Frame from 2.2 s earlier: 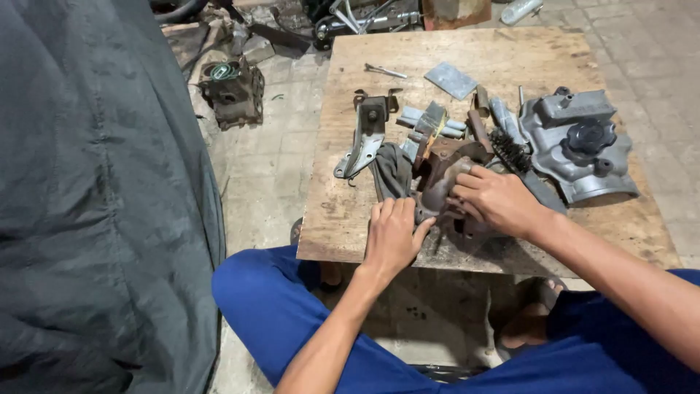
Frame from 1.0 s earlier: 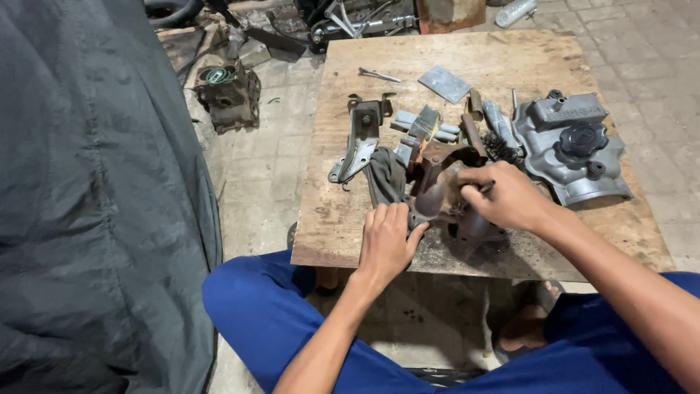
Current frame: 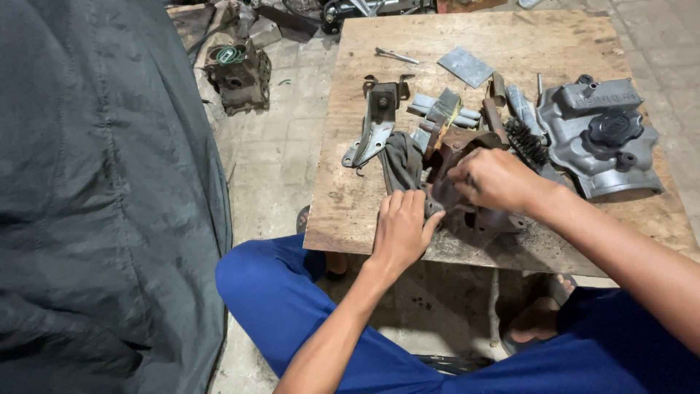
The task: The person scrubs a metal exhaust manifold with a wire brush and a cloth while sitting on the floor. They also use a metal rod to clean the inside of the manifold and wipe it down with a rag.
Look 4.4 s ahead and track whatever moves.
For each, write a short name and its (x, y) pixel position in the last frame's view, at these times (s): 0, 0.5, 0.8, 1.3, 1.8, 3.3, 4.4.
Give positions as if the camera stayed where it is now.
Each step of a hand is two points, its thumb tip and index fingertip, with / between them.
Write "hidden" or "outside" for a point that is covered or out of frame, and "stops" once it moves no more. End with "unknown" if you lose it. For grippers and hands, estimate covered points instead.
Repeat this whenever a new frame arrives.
thin metal rod tool: (469, 181) (481, 174) (459, 197) (474, 176) (477, 174) (476, 192) (467, 177)
right hand: (459, 185)/(457, 185) (466, 181)/(460, 184) (463, 199)/(465, 193) (461, 183)/(461, 183) (463, 182)/(459, 179) (459, 200)/(473, 203) (453, 191)/(471, 193)

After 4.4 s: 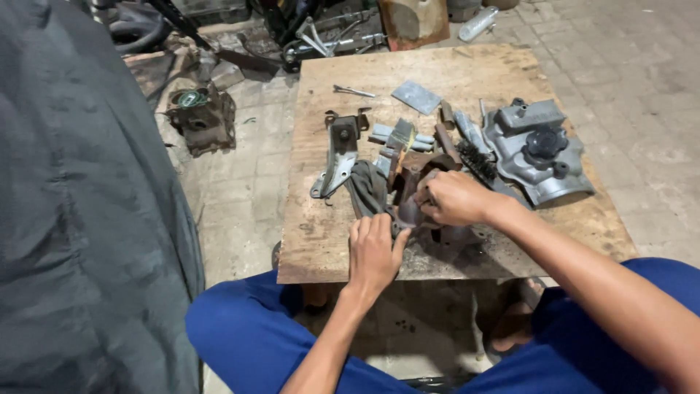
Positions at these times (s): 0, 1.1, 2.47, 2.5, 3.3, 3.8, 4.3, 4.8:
thin metal rod tool: (428, 195) (480, 159) (427, 201) (427, 201) (426, 204) (421, 198) (422, 196) (427, 209)
right hand: (416, 209)/(433, 209) (459, 149)/(439, 169) (433, 207)/(430, 197) (433, 206)/(431, 197) (433, 211)/(433, 207) (437, 205)/(419, 186) (432, 204)/(409, 178) (425, 214)/(426, 212)

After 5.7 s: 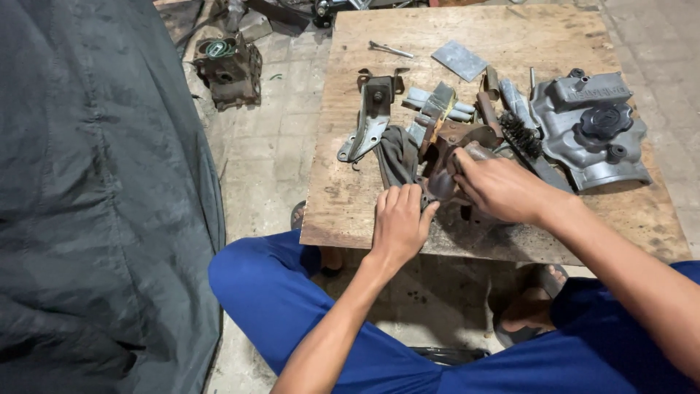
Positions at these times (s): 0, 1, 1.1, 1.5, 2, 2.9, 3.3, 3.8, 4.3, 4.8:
rusty exhaust manifold: (451, 173) (459, 175) (460, 174) (459, 173) (461, 167) (454, 167) (459, 171) (465, 166) (459, 174) (460, 173)
thin metal rod tool: (456, 166) (457, 157) (458, 157) (457, 173) (449, 179) (450, 183) (459, 169) (458, 191) (453, 164) (459, 157)
right hand: (460, 178)/(464, 171) (466, 173)/(454, 153) (463, 174)/(455, 159) (465, 183)/(451, 160) (461, 185)/(450, 176) (468, 187)/(445, 175) (468, 185)/(454, 158) (468, 191)/(461, 185) (463, 177)/(451, 151) (470, 170)/(456, 144)

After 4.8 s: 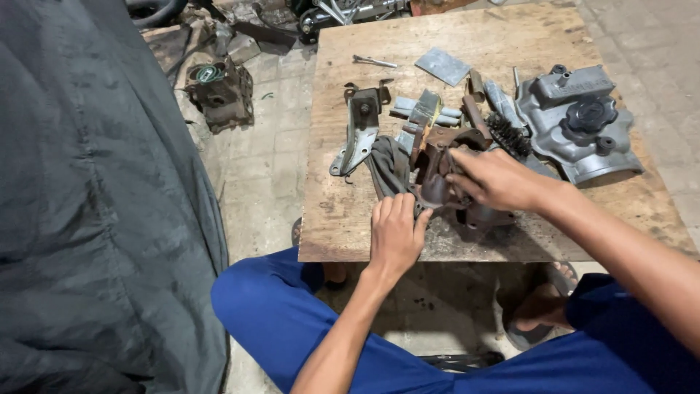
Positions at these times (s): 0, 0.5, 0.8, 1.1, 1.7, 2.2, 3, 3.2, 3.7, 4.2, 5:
thin metal rod tool: (447, 164) (449, 193) (452, 172) (444, 183) (494, 142) (481, 168) (449, 178) (453, 176) (456, 185) (449, 186) (459, 182)
right hand: (459, 177)/(443, 152) (457, 193)/(464, 197) (455, 185)/(452, 173) (450, 192)/(447, 185) (485, 146)/(481, 157) (470, 173)/(478, 191) (452, 190)/(466, 192) (444, 187)/(479, 193) (455, 198)/(475, 209) (448, 194)/(467, 204) (454, 188)/(470, 201)

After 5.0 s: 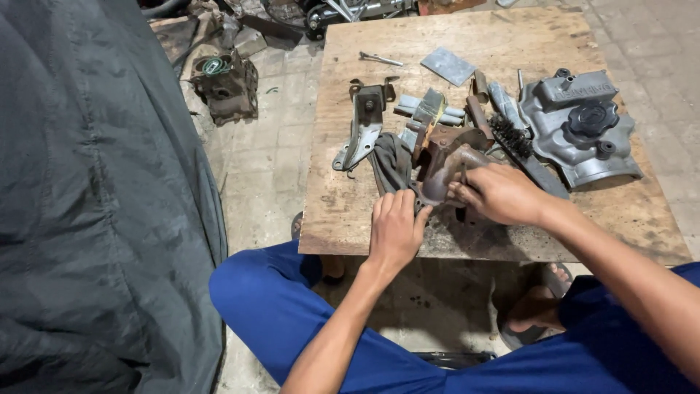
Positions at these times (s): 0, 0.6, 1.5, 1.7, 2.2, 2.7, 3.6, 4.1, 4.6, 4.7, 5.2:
thin metal rod tool: (463, 177) (507, 173) (457, 174) (452, 178) (457, 183) (455, 187) (458, 188) (459, 175) (456, 192) (456, 184) (459, 193)
right hand: (457, 184)/(473, 197) (492, 170)/(476, 181) (444, 181)/(449, 183) (442, 187)/(445, 185) (445, 185)/(447, 182) (449, 190)/(452, 190) (450, 188)/(450, 187) (449, 186)/(457, 195) (449, 189)/(450, 189) (448, 195)/(453, 190) (453, 189)/(453, 186)

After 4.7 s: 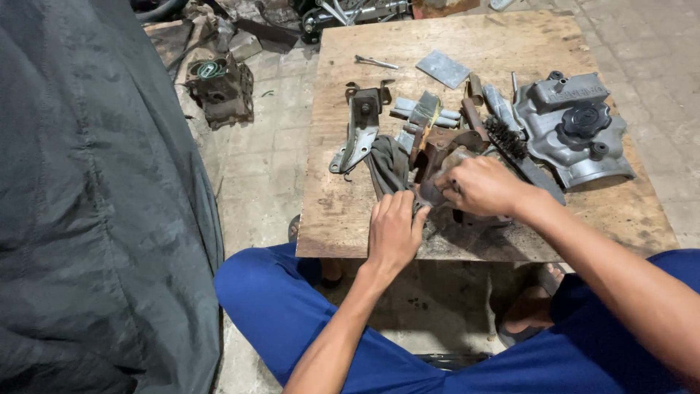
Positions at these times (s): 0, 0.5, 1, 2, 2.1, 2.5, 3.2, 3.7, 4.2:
rusty exhaust manifold: (444, 177) (446, 171) (446, 173) (447, 172) (445, 173) (449, 170) (460, 178) (452, 175) (451, 177)
thin metal rod tool: (454, 186) (457, 194) (455, 184) (452, 191) (453, 186) (463, 193) (501, 180) (480, 189) (478, 179)
right hand: (446, 197)/(451, 192) (451, 191)/(451, 188) (447, 194)/(466, 189) (450, 197)/(466, 192) (444, 195)/(466, 191) (454, 188)/(451, 185) (488, 182)/(467, 175) (468, 179)/(454, 180) (463, 178)/(454, 180)

